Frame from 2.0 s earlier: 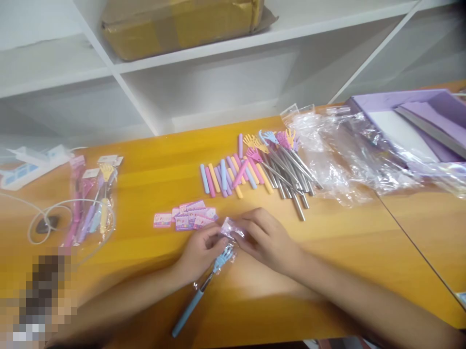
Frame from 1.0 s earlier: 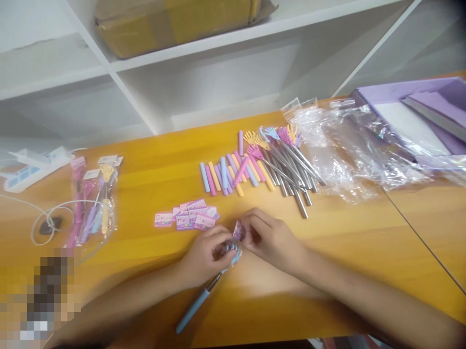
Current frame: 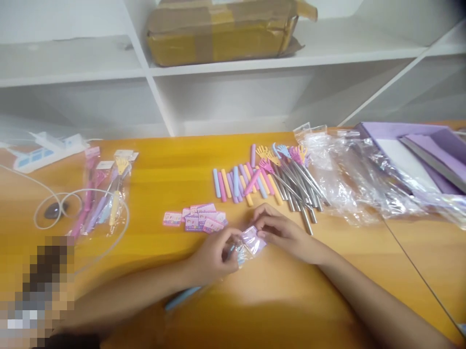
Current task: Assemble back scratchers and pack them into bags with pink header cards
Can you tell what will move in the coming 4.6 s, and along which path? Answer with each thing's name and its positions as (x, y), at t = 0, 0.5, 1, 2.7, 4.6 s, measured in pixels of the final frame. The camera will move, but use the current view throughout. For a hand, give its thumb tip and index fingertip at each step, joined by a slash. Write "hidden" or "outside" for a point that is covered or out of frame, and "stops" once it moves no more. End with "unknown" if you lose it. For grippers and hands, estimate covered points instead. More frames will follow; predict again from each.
metal back scratcher with blue claw: (233, 262) (226, 275) (261, 237) (253, 234) hidden
blue handle grip: (182, 298) (186, 296) (231, 253) (230, 253) (200, 194)
clear plastic bag: (215, 276) (200, 289) (249, 257) outside outside
pink header card: (252, 239) (228, 217) (222, 217) stops
left hand: (238, 259)/(244, 243) (244, 269)/(243, 251) (240, 269)/(245, 259) (238, 260)/(232, 267) (196, 203)/(200, 191)
right hand: (258, 232)/(259, 238) (245, 209)/(240, 207) (286, 202)/(285, 207) (397, 81)/(426, 76) unknown

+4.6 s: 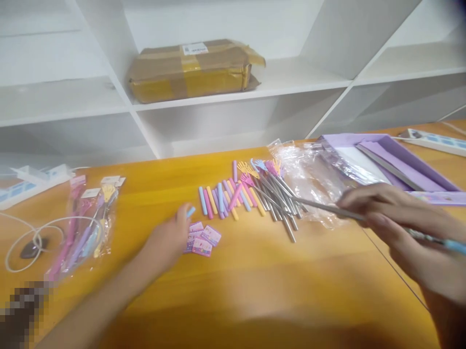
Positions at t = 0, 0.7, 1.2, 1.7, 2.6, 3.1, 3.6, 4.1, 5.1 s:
blue handle grip: (189, 214) (200, 207) stops
metal back scratcher with yellow claw: (107, 203) (107, 203) (107, 200) (113, 205) (222, 285) (225, 284) (228, 285) (226, 282) (223, 283)
yellow handle grip: (100, 240) (100, 240) (104, 238) (102, 243) (188, 342) (192, 341) (196, 342) (195, 339) (191, 336)
clear plastic bag: (104, 221) (104, 221) (107, 220) (110, 219) (208, 308) (212, 307) (216, 308) (214, 305) (212, 302)
pink header card: (110, 180) (110, 180) (111, 185) (122, 171) (243, 251) (241, 248) (242, 248) (240, 245) (247, 248)
left hand: (183, 225)/(187, 213) (201, 199)/(197, 194) (114, 197)/(97, 192) (119, 197)/(115, 199) (237, 270)/(239, 274) (240, 273)/(243, 263) (242, 276)/(246, 268) (236, 270)/(241, 263) (233, 267)/(240, 259)

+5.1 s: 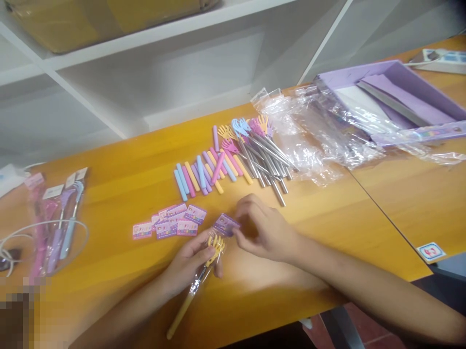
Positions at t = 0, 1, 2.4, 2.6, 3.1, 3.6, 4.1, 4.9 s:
metal back scratcher with yellow claw: (208, 261) (215, 263) (211, 265) (211, 264) (211, 265) (207, 282) (205, 238) (235, 219)
yellow handle grip: (181, 314) (185, 316) (182, 315) (182, 315) (179, 317) (167, 339) (187, 282) (198, 249)
clear plastic bag: (197, 282) (202, 285) (200, 284) (199, 283) (199, 284) (199, 296) (196, 253) hidden
pink header card: (226, 225) (226, 226) (225, 229) (226, 226) (230, 227) (212, 225) (194, 217) (194, 217)
left hand: (216, 245)/(225, 234) (224, 254)/(233, 242) (221, 251)/(229, 235) (219, 249)/(228, 234) (219, 251)/(229, 242) (216, 270)/(223, 255) (197, 258)/(205, 248) (208, 254)/(211, 251)
right hand: (237, 228)/(237, 221) (241, 222)/(240, 230) (235, 237)/(230, 241) (240, 229)/(228, 228) (236, 220)/(235, 225) (206, 221)/(208, 222) (194, 199)/(214, 205) (295, 133)/(301, 154)

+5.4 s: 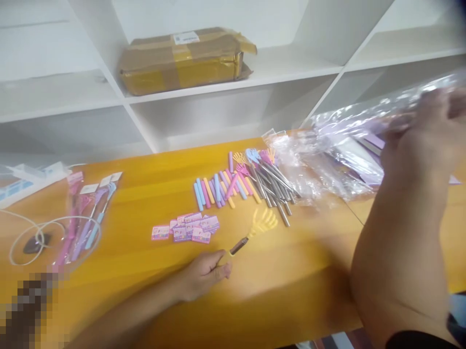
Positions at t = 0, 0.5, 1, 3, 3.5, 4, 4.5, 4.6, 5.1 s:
metal back scratcher with yellow claw: (252, 232) (244, 220) (246, 222) hidden (297, 152) (271, 167) (265, 175) stops
yellow handle grip: (222, 261) (221, 250) (223, 247) hidden (181, 183) (193, 194) stops
clear plastic bag: (336, 163) (350, 165) stops
blue back scratcher with blue grip: (101, 215) (101, 215) (101, 215) (101, 215) (101, 215) (101, 215) (101, 215) (101, 215) (105, 206)
left hand: (230, 267)/(224, 277) (223, 252)/(223, 268) (225, 250)/(227, 255) unknown

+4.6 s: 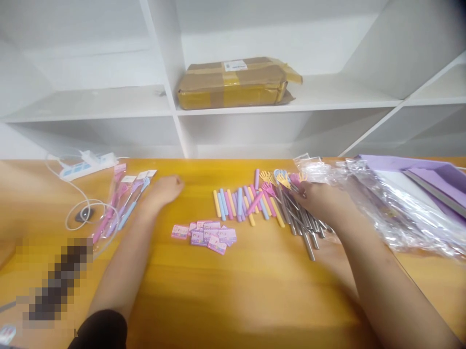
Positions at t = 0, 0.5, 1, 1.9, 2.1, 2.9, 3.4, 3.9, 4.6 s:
blue back scratcher with blue grip: (134, 203) (139, 194) (144, 203) (229, 301) (230, 304) (227, 308) (226, 304) (227, 306) (224, 310)
clear plastic bag: (135, 200) (140, 193) (146, 200) (231, 297) (233, 300) (231, 304) (231, 299) (232, 300) (228, 305)
pink header card: (150, 174) (151, 174) (162, 166) (253, 253) (250, 255) (250, 261) (253, 255) (250, 257) (252, 264)
left hand: (181, 184)/(180, 186) (148, 190)/(139, 181) (155, 182)/(155, 181) (247, 266)/(249, 264) (249, 271)/(251, 269) (250, 281)/(256, 275) (247, 273)/(254, 267) (248, 276)/(255, 271) (248, 283)/(255, 279)
right hand: (293, 191)/(302, 195) (283, 202)/(292, 211) (278, 219)/(285, 229) (253, 256)/(252, 250) (255, 261)/(250, 250) (260, 261)/(258, 265) (256, 264)/(255, 252) (258, 263)/(253, 255) (263, 265)/(257, 267)

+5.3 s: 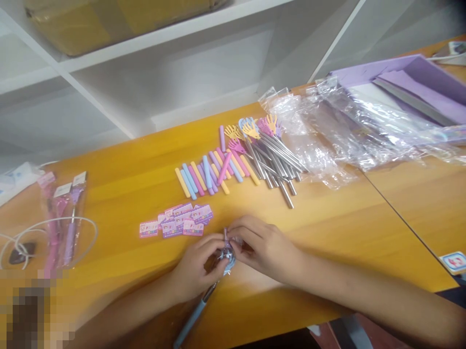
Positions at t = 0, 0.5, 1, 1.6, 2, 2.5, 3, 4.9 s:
blue back scratcher with blue grip: (207, 295) (205, 297) (198, 297) (197, 296) (197, 296) (193, 298) (186, 307) (222, 254)
clear plastic bag: (208, 292) (207, 294) (200, 295) (199, 294) (198, 294) (193, 298) (186, 307) (368, 121)
pink header card: (227, 238) (231, 241) (230, 244) (228, 241) (224, 239) (232, 230) (192, 225) (193, 224)
left hand: (226, 259)/(235, 251) (227, 262)/(236, 256) (214, 262)/(233, 231) (209, 263)/(228, 227) (210, 260)/(227, 229) (210, 263)/(229, 236) (215, 262)/(218, 231) (219, 271)/(221, 278)
right hand: (235, 240)/(230, 241) (242, 239)/(240, 244) (237, 230)/(235, 224) (252, 215)/(246, 218) (233, 240)/(231, 240) (239, 224)/(241, 228) (205, 239)/(203, 226) (373, 23)/(362, 53)

